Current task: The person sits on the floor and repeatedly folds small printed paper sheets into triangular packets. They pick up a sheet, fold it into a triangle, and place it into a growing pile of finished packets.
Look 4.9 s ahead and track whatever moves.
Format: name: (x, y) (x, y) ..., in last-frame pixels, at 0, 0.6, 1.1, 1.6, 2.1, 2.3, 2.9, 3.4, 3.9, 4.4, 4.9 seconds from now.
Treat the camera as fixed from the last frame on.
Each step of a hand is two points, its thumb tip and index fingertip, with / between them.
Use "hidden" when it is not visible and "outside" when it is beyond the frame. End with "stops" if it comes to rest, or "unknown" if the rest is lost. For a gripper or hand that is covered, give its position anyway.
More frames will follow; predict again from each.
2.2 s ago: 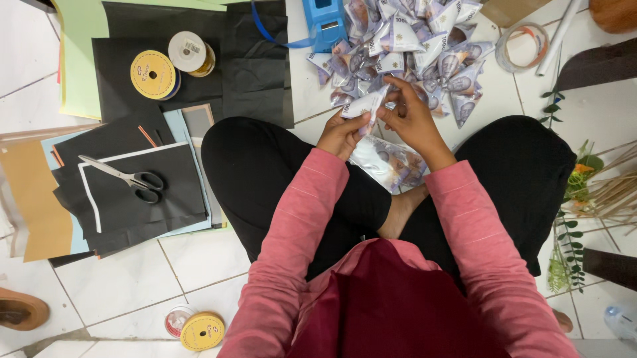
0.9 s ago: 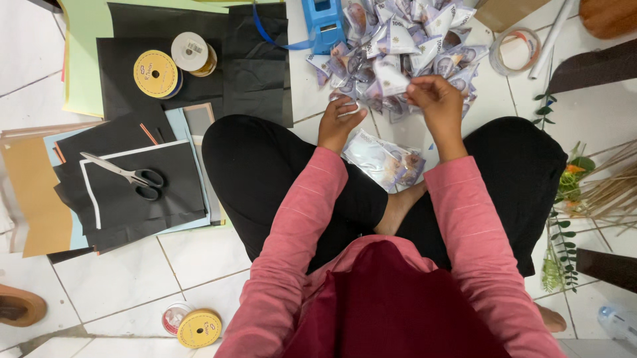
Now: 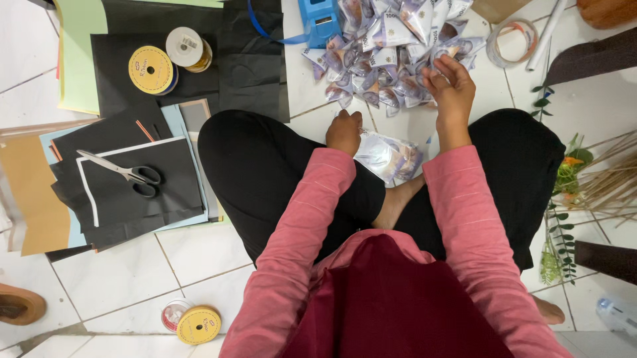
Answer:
purple 10000 banknote: (386, 157) (386, 150) (382, 111) (376, 103) (378, 104) (381, 103) (383, 106) (385, 108) (384, 108) (377, 102) (376, 100)
left hand: (347, 130)/(358, 129) (363, 116)/(363, 115) (356, 99)/(348, 92) (353, 100)/(335, 90) (379, 118)/(362, 88) (376, 121)/(367, 88) (373, 118)/(366, 90) (385, 127)/(374, 99) (387, 129)/(376, 104) (379, 119)/(364, 99) (379, 117)/(365, 98)
right hand: (434, 73)/(441, 57) (387, 137)/(385, 125) (405, 112)/(410, 99) (404, 104)/(410, 94) (404, 85)/(397, 94) (389, 107)/(397, 90) (391, 108)/(386, 96) (397, 95)/(394, 88) (392, 97)/(394, 87) (393, 92)/(396, 80) (382, 101)/(393, 77)

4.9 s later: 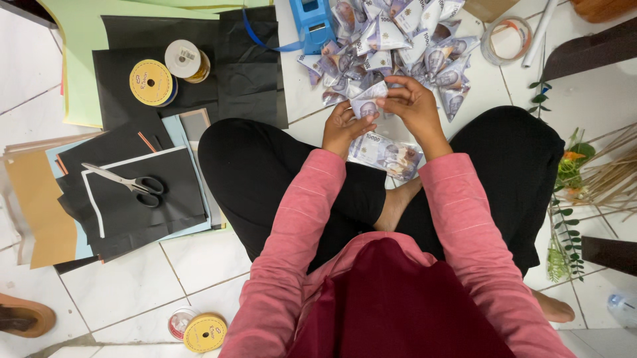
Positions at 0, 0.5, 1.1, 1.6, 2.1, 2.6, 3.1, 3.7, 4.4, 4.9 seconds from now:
purple 10000 banknote: (368, 101) (370, 99) (381, 104) (389, 108) (390, 107) (386, 97) (354, 98) stops
left hand: (375, 119)/(360, 101) (373, 118)/(364, 105) (383, 127)/(376, 110) (386, 133)/(384, 114) (384, 129)/(384, 114) (364, 107)/(365, 101) (343, 105)/(349, 106) (343, 101)/(341, 100) (347, 103)/(345, 99) (356, 103)/(348, 95)
right hand: (377, 103)/(387, 78) (381, 98)/(391, 75) (390, 93)/(396, 73) (389, 99)/(395, 79) (393, 101)/(397, 79) (390, 92)/(397, 76) (350, 111)/(348, 107) (366, 97)/(372, 88) stops

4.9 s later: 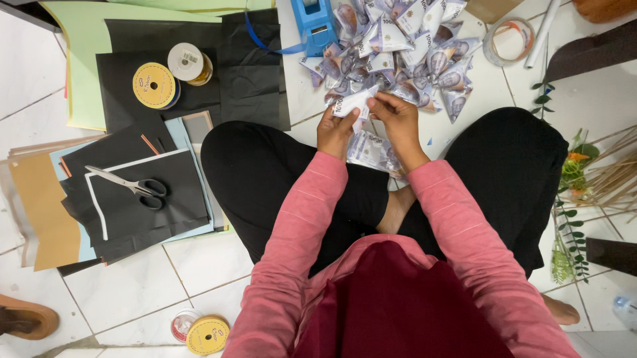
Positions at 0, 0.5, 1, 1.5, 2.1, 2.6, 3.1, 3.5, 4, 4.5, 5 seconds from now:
purple 10000 banknote: (354, 104) (357, 106) (361, 107) (358, 105) (361, 102) (358, 103) (337, 100) (325, 99) (320, 92) stops
left hand: (358, 107)/(351, 99) (361, 110)/(353, 99) (365, 112)/(356, 100) (362, 109)/(353, 100) (365, 113)/(357, 109) (362, 108)/(353, 108) (338, 107)/(330, 110) (326, 104)/(305, 116) (323, 100)/(317, 92) stops
right hand: (370, 99)/(373, 92) (380, 92)/(381, 84) (387, 91)/(386, 86) (366, 104)/(369, 97) (369, 100)/(375, 95) (365, 102)/(372, 97) (365, 90)/(370, 83) (332, 25)/(331, 21) (319, 16)/(318, 26) (319, 40)/(321, 39) (324, 35)/(328, 39)

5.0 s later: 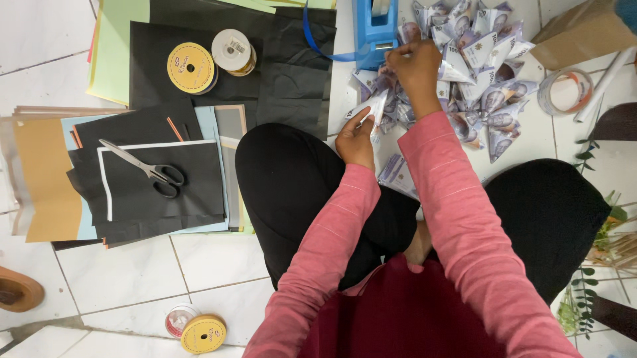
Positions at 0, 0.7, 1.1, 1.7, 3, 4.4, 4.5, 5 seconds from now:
purple 10000 banknote: (371, 108) (401, 121) (445, 141) (441, 140) (450, 142) (444, 144) (444, 145) (443, 130)
left hand: (372, 118)/(367, 109) (390, 123)/(384, 112) (414, 136)/(413, 121) (412, 136)/(414, 123) (414, 137)/(414, 121) (401, 135)/(404, 122) (403, 134)/(405, 118) (411, 127)/(400, 98)
right hand: (387, 51)/(390, 56) (427, 134)/(429, 124) (429, 147)/(442, 124) (428, 144)/(441, 124) (424, 141)/(442, 128) (406, 151)/(421, 136) (403, 162)/(416, 147) (406, 181)/(414, 155)

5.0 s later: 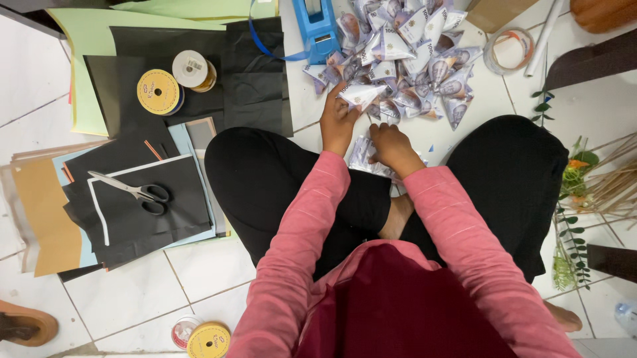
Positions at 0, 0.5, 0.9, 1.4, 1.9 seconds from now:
purple 10000 banknote: (360, 95) (353, 64) (360, 82) stops
purple 10000 banknote: (372, 159) (386, 154) (401, 133) (416, 138) (380, 136)
left hand: (359, 107)/(343, 83) (356, 93)/(336, 58) (339, 97)/(336, 83) (383, 138)/(378, 128) (343, 121)/(344, 121)
right hand: (372, 161)/(376, 135) (383, 136)/(380, 131) (404, 110)/(402, 97) (401, 121)/(406, 103) (400, 134)/(402, 127)

